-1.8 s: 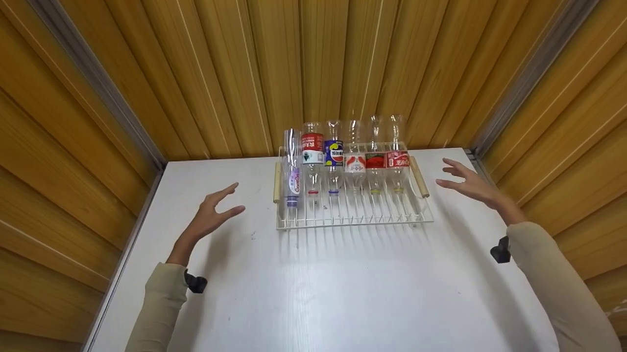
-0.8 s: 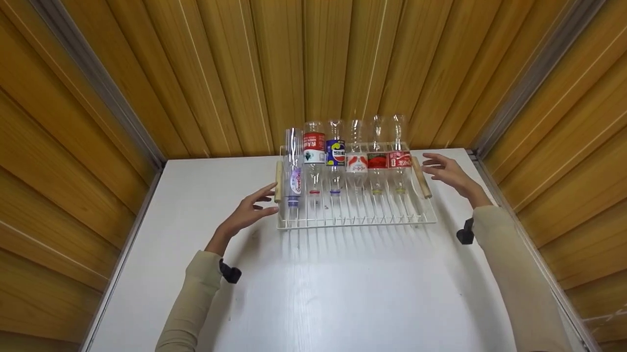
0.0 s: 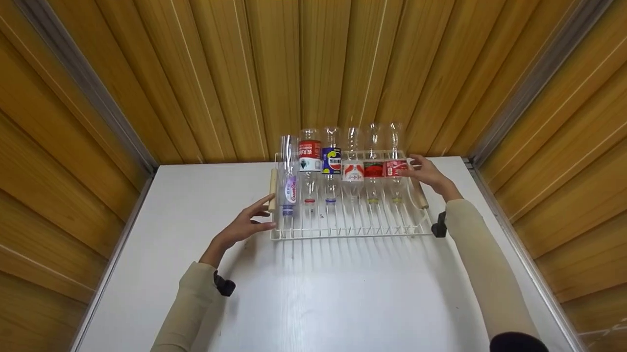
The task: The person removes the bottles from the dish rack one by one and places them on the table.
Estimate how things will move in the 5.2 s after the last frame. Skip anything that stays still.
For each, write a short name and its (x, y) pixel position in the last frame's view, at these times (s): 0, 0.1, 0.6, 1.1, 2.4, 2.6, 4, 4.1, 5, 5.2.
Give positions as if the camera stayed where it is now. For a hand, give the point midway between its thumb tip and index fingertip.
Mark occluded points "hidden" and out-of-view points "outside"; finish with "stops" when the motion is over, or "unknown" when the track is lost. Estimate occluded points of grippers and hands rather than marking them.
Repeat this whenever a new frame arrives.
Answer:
clear Coca-Cola bottle with red and white label: (396, 163) (396, 163) (396, 163) (396, 163) (403, 149) (404, 148) (353, 177) (351, 178) (341, 203) (337, 207)
left hand: (281, 212) (281, 212) (280, 213) (279, 212) (280, 212) (279, 211) (279, 212) (280, 212) (299, 207) (307, 211)
right hand: (411, 167) (409, 166) (404, 170) (401, 170) (411, 159) (412, 159) (373, 184) (371, 185) (359, 207) (354, 211)

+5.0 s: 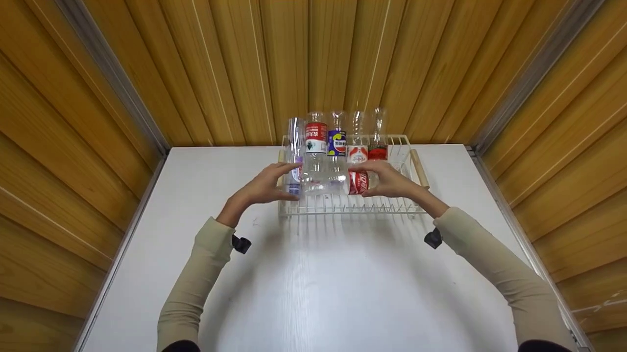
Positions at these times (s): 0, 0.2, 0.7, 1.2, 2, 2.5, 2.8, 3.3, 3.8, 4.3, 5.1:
clear Coca-Cola bottle with red and white label: (345, 181) (341, 185) (337, 188) (334, 190) (315, 184) (294, 173) (286, 165) (270, 155) (256, 145) (257, 163) (260, 159)
left hand: (305, 184) (313, 188) (321, 193) (321, 195) (301, 194) (282, 188) (278, 183) (270, 177) (265, 168) (266, 179) (266, 173)
right hand: (361, 186) (357, 189) (354, 191) (351, 191) (390, 172) (427, 166) (427, 174) (427, 180) stops

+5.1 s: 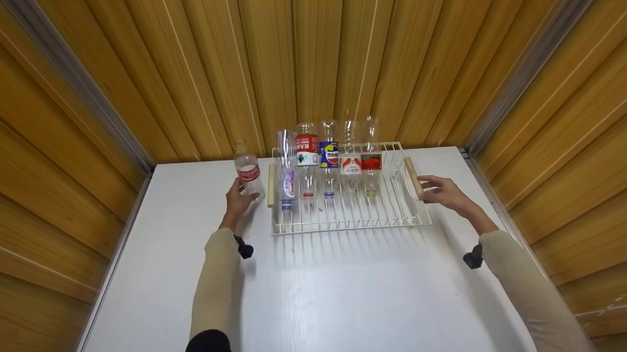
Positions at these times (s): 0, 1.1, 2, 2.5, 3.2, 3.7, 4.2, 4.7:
left hand: (256, 188) (250, 191) (272, 194) (280, 203) stops
right hand: (422, 190) (423, 190) (423, 191) (423, 190) (423, 185) (399, 166) (384, 168) (377, 172)

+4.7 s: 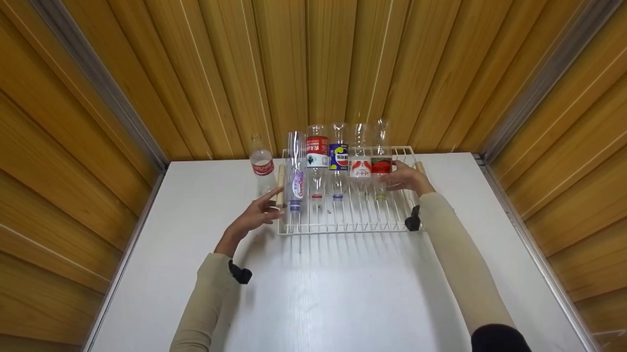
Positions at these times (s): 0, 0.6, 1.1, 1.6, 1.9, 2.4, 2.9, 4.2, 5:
clear bottle with red and black label: (382, 160) (385, 159) (391, 156) (392, 147) (374, 146) (358, 156) (349, 180) (341, 199) (336, 206)
left hand: (288, 203) (288, 202) (288, 202) (288, 203) (288, 202) (288, 203) (289, 202) (299, 197) (317, 211)
right hand: (387, 175) (390, 175) (397, 171) (399, 163) (390, 166) (381, 172) (382, 182) (376, 195) (370, 199)

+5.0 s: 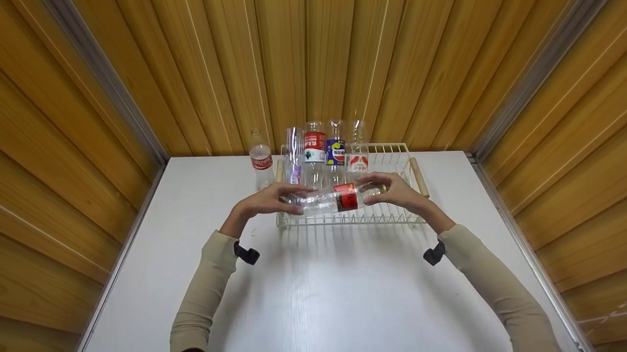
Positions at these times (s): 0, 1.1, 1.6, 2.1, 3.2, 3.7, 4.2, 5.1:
clear bottle with red and black label: (332, 199) (299, 183) (277, 181) (258, 180) (236, 185) (242, 188) (241, 176) (242, 170)
left hand: (313, 204) (283, 194) (272, 200) (266, 201) (249, 201) (250, 200) (249, 190) (250, 186)
right hand: (365, 194) (413, 180) (426, 181) (429, 185) stops

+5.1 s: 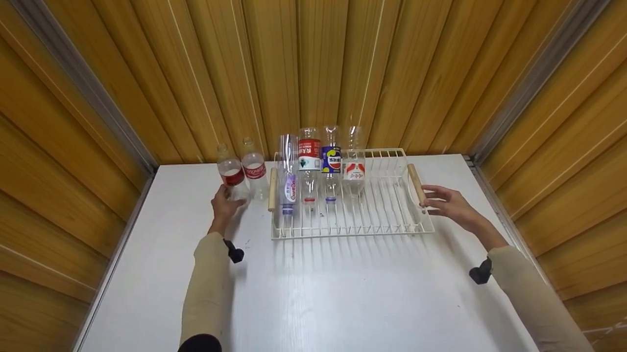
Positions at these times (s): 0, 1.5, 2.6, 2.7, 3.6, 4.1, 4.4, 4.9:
left hand: (243, 196) (228, 206) (277, 206) (279, 206) stops
right hand: (428, 198) (428, 197) (429, 197) (429, 197) (425, 182) (396, 177) (388, 173) (369, 174)

